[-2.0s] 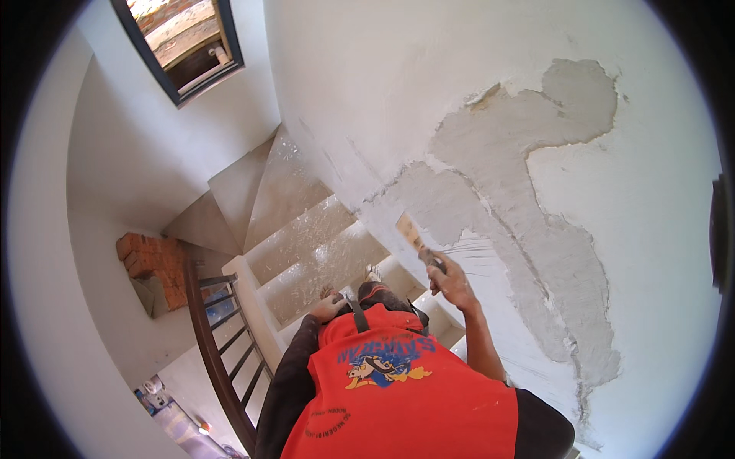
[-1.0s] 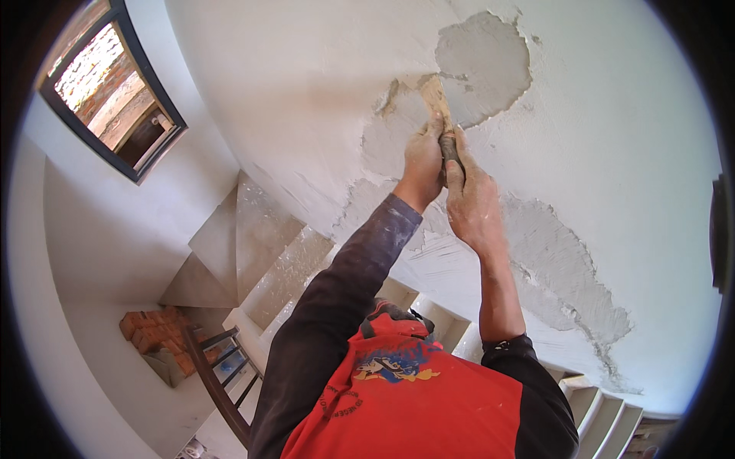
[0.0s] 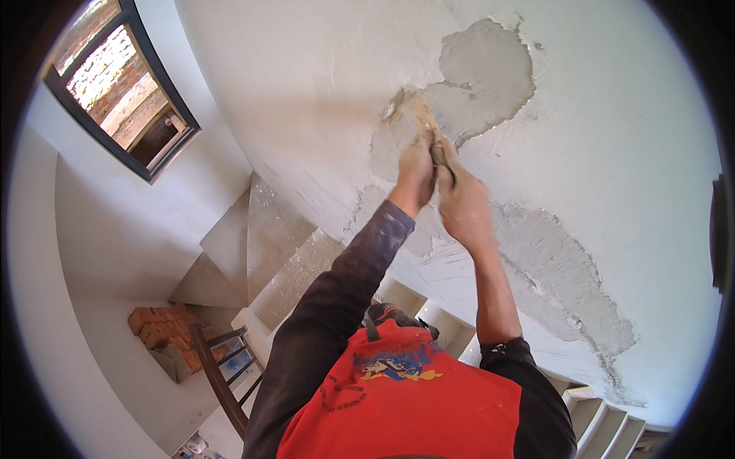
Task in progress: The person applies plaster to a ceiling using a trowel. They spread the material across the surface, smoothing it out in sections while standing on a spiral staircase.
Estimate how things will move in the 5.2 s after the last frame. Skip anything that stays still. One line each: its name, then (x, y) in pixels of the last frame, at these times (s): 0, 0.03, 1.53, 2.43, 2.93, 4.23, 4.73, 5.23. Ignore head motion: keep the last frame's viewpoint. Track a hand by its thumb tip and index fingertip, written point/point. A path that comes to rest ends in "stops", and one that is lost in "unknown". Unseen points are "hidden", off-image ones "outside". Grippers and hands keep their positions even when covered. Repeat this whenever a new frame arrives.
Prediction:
metal scraper trowel with red and black handle: (431, 132) (430, 132) (432, 102) (443, 85) (496, 99) (481, 59) (507, 69) (514, 90)
left hand: (421, 122)/(440, 132) (420, 119)/(439, 129) (422, 89)/(441, 104) (431, 71)/(453, 87) (472, 68)/(503, 91) (456, 38)/(487, 48) (469, 44)/(505, 59) (483, 67)/(512, 81)
right hand: (443, 169)/(445, 144) (444, 168)/(446, 142) (446, 150)/(449, 119) (457, 128)/(458, 96) (526, 149)/(525, 109) (520, 97)/(498, 61) (539, 104)/(519, 68) (553, 129)/(530, 94)

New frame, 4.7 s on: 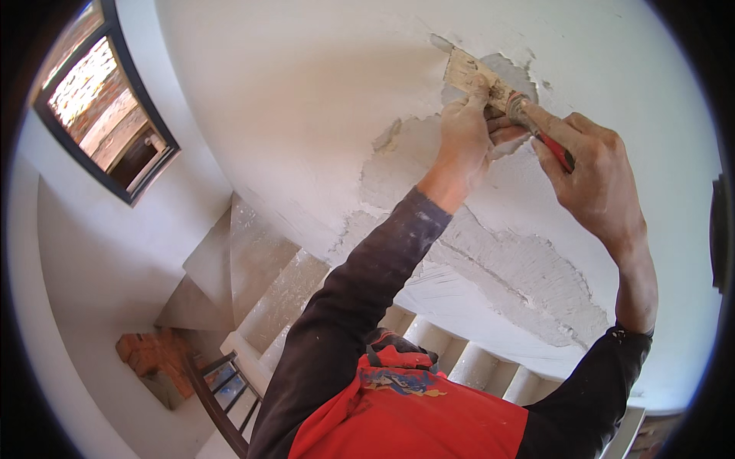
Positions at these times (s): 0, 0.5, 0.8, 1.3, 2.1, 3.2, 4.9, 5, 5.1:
metal scraper trowel with red and black handle: (511, 103) (516, 125) (519, 120) (514, 117) (500, 178) (481, 136) (448, 67) (441, 75) (516, 114)
left hand: (471, 75)/(505, 89) (483, 98)/(511, 111) (487, 93)/(513, 111) (471, 82)/(497, 95) (456, 149)/(487, 163) (265, 319)/(271, 321) (258, 321)/(262, 323) stops
right hand: (544, 143)/(527, 107) (554, 166)/(534, 132) (553, 164)/(538, 127) (547, 144)/(530, 108) (518, 235)/(535, 196) (564, 142)/(538, 140) (554, 52)/(545, 78) (543, 52)/(535, 78) (564, 92)/(553, 112)

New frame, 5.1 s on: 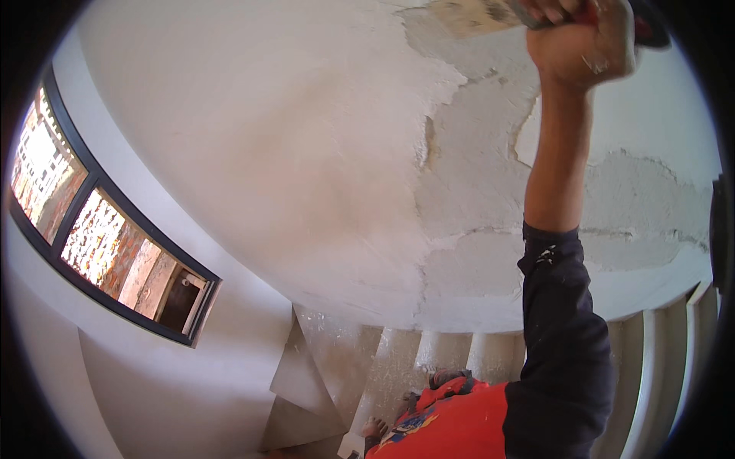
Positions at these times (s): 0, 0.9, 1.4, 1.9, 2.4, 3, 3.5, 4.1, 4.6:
metal scraper trowel with red and black handle: (526, 9) (522, 45) (490, 49) (439, 75) (455, 13) (415, 16) (423, 3) (422, 3) (427, 19)
left hand: (372, 418)/(377, 417) (365, 416)/(370, 415) (365, 408)/(369, 408) (363, 413)/(368, 412) (368, 416)/(373, 415) (359, 409)/(362, 410) (362, 404)/(367, 404) (364, 408)/(368, 408) (368, 412)/(372, 411)
right hand: outside outside/(537, 12) outside/(538, 4) (483, 12)/(488, 28) outside outside outside outside outside

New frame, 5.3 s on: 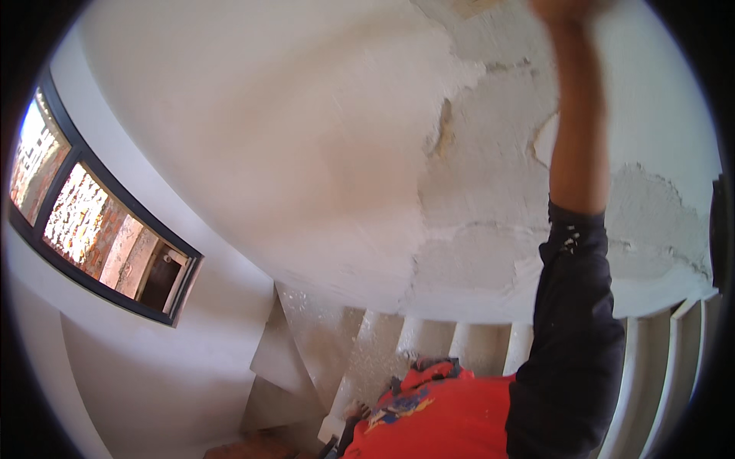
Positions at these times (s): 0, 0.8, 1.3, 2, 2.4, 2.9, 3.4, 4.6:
metal scraper trowel with red and black handle: (491, 2) outside (516, 15) outside outside outside outside outside
left hand: (360, 399)/(367, 396) (353, 391)/(357, 390) (350, 405)/(355, 404) (349, 386)/(353, 385) (350, 394)/(354, 394) (341, 386)/(346, 386) (349, 398)/(354, 398) (356, 397)/(359, 394)

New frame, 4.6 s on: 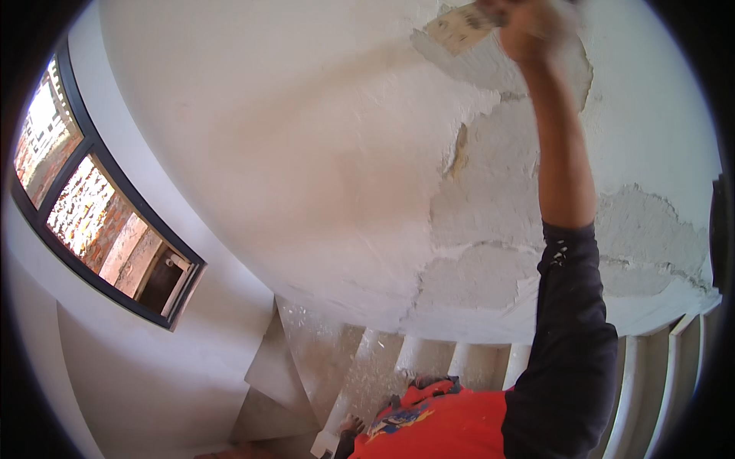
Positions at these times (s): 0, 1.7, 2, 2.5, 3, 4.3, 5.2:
metal scraper trowel with red and black handle: (489, 13) (521, 31) (471, 21) (496, 3) (458, 11) (468, 5) (484, 0)
right hand: outside outside/(535, 9) outside outside outside outside outside

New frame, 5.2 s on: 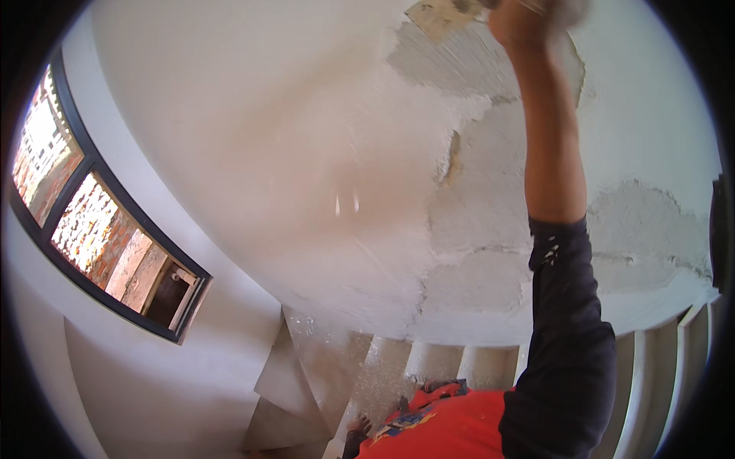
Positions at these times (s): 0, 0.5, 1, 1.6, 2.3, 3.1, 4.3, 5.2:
metal scraper trowel with red and black handle: (477, 3) (452, 13) (439, 12) (403, 34) (455, 2) (443, 2) (394, 48) (428, 66)
left hand: (355, 413)/(359, 411) (355, 420)/(359, 417) (358, 415)/(362, 414) (354, 421)/(359, 421) (353, 404)/(359, 403) (359, 411)/(364, 410) (362, 426)/(365, 424) (352, 423)/(359, 423)
right hand: outside outside outside outside outside outside outside (413, 11)/(430, 22)

